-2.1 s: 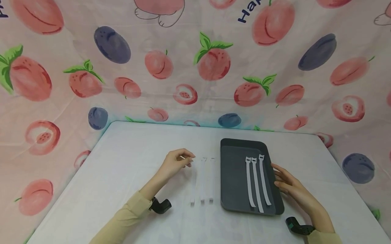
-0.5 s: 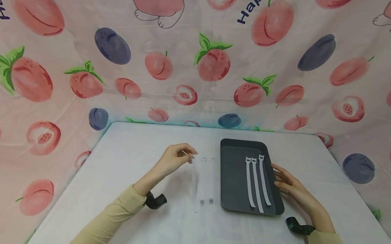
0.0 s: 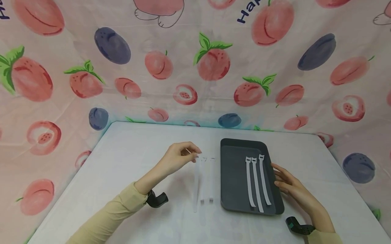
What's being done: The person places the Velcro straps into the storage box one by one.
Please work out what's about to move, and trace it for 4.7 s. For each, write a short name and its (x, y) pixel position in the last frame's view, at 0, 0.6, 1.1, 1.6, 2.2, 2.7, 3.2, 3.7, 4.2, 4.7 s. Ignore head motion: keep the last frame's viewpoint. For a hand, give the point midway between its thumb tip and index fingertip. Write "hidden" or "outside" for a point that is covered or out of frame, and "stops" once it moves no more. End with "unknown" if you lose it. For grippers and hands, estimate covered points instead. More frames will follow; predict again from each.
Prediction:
white Velcro strap: (197, 184) (199, 184) (202, 182) (211, 179) (224, 174) (234, 170) (241, 167) (242, 165) (240, 165) (241, 169)
left hand: (200, 154) (204, 155) (207, 151) (219, 147) (231, 142) (240, 138) (246, 136) (247, 137) (245, 140) (244, 146)

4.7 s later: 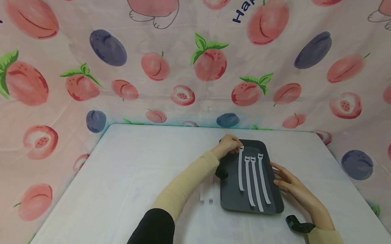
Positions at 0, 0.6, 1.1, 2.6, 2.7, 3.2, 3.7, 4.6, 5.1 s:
left hand: (242, 145) (242, 147) (241, 146) (231, 138) (229, 138) (219, 140) (209, 145) (201, 152) (202, 154)

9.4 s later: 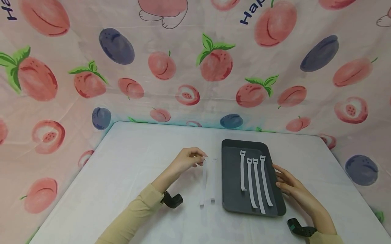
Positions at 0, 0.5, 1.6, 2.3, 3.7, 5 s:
white Velcro strap: (204, 183) (202, 186) (208, 184) (226, 176) (237, 176) (237, 181)
left hand: (206, 157) (206, 155) (214, 149) (235, 146) (240, 147) (238, 157)

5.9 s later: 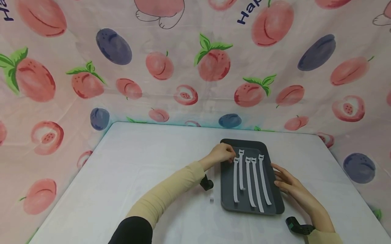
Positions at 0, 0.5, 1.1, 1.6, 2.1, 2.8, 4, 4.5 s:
white Velcro strap: (212, 188) (212, 188) (212, 188) (212, 188) (212, 188) (212, 188) (212, 188) (211, 178)
left hand: (236, 155) (235, 151) (229, 147) (219, 147) (213, 148) (212, 152) (214, 156) (214, 156)

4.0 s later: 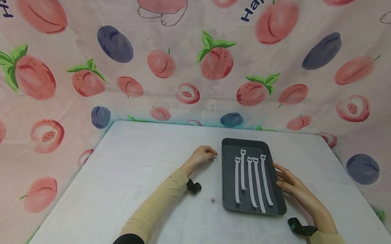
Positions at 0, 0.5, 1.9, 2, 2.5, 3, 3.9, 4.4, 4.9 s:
white Velcro strap: (214, 180) (214, 179) (214, 178) (214, 178) (214, 178) (213, 179) (215, 184) (219, 184) (220, 185)

